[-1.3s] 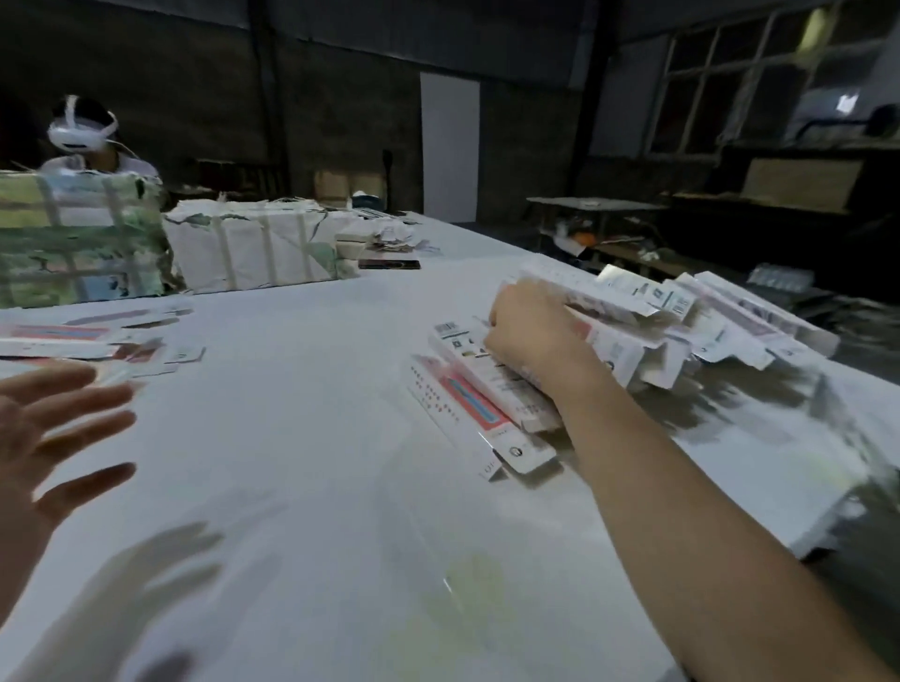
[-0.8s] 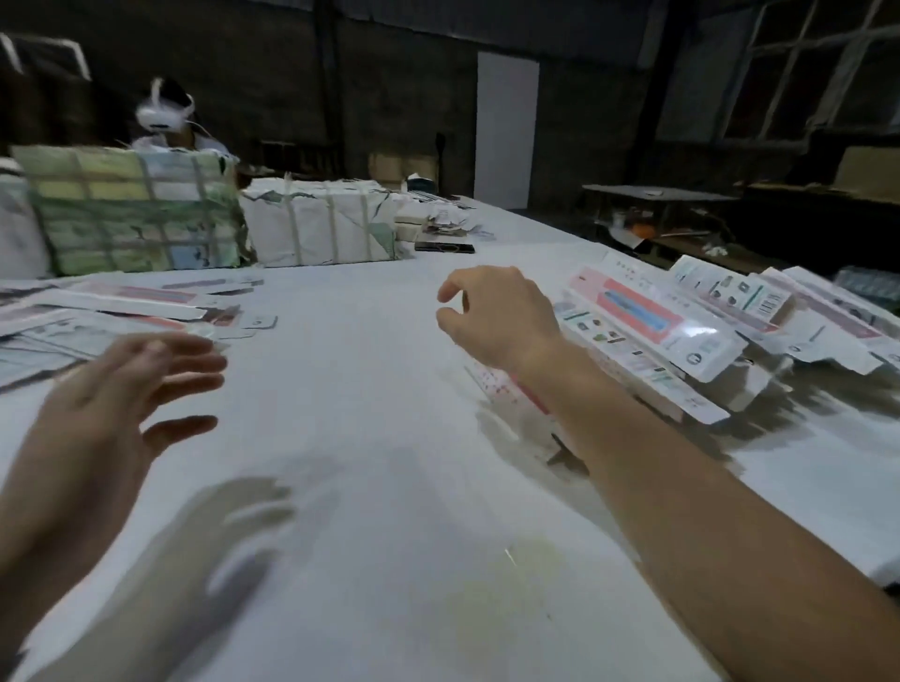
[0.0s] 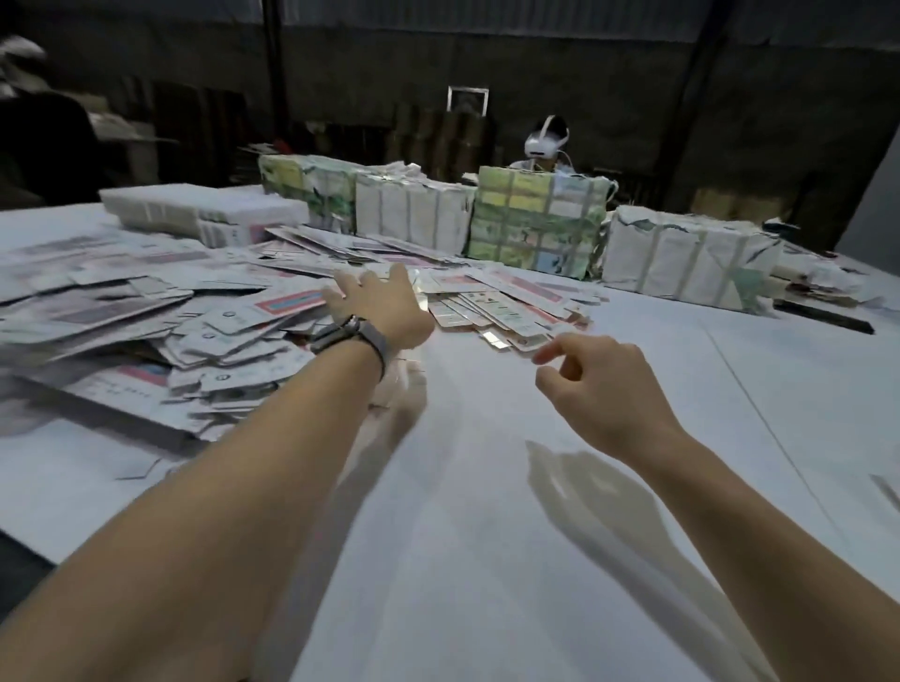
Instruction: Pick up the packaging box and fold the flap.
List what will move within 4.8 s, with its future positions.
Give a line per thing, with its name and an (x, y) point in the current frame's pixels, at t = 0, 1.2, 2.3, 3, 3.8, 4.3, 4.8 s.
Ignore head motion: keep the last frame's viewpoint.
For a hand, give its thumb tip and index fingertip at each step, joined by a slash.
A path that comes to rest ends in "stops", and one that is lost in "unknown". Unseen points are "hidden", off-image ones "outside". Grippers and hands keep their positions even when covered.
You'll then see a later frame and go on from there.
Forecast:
pink and white toothbrush box: hidden (610, 415) (665, 484) (684, 482) (699, 474) (704, 512) (699, 516)
left hand: (413, 316)/(391, 277) (580, 306)/(655, 313) (683, 376)/(655, 322) (684, 369)/(682, 317) (733, 355)/(694, 295) (747, 376)/(743, 309) (758, 393)/(759, 304)
right hand: (542, 367)/(528, 361) (610, 315)/(641, 268) (712, 366)/(707, 312) (712, 346)/(709, 312) (735, 343)/(756, 297) (744, 346)/(737, 351) (754, 343)/(750, 347)

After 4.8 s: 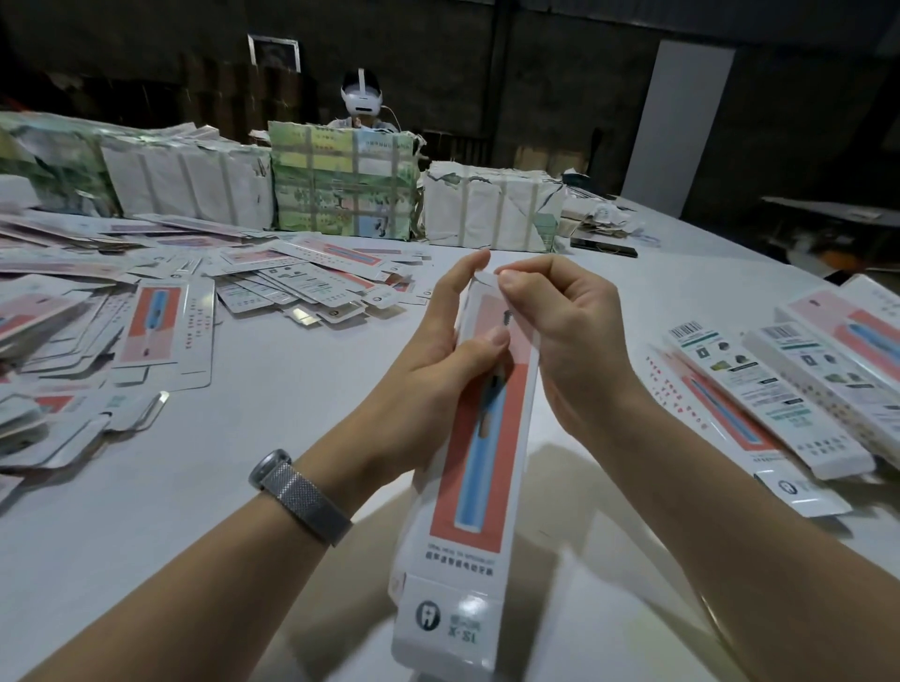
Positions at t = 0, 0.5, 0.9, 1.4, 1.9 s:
pink and white toothbrush box: (475, 457) (467, 459) (468, 457) (482, 445) (556, 437)
left hand: (502, 325)/(498, 237) (495, 328)/(503, 271) (488, 320)/(499, 277) (488, 308)/(485, 272) (505, 312)/(486, 260)
right hand: (502, 277)/(497, 282) (504, 279)/(500, 288) (507, 265)/(497, 291) (492, 267)/(482, 281) (450, 283)/(464, 234)

